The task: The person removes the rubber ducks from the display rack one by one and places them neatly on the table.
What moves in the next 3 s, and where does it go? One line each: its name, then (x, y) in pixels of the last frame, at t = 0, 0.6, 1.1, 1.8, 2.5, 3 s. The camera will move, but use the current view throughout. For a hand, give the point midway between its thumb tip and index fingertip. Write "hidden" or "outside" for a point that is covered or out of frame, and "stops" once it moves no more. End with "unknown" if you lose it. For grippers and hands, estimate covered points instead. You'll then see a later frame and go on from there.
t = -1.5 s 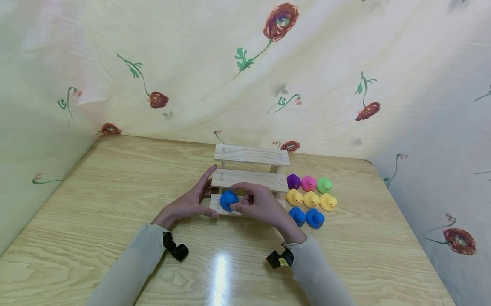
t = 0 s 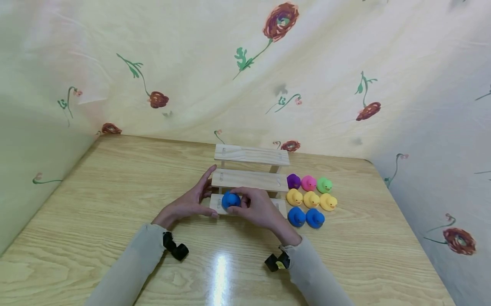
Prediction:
blue rubber duck: (231, 201) (243, 204) (263, 203) (297, 203) (328, 207) (338, 214)
right hand: (236, 203) (249, 206) (269, 206) (305, 204) (337, 207) (346, 213)

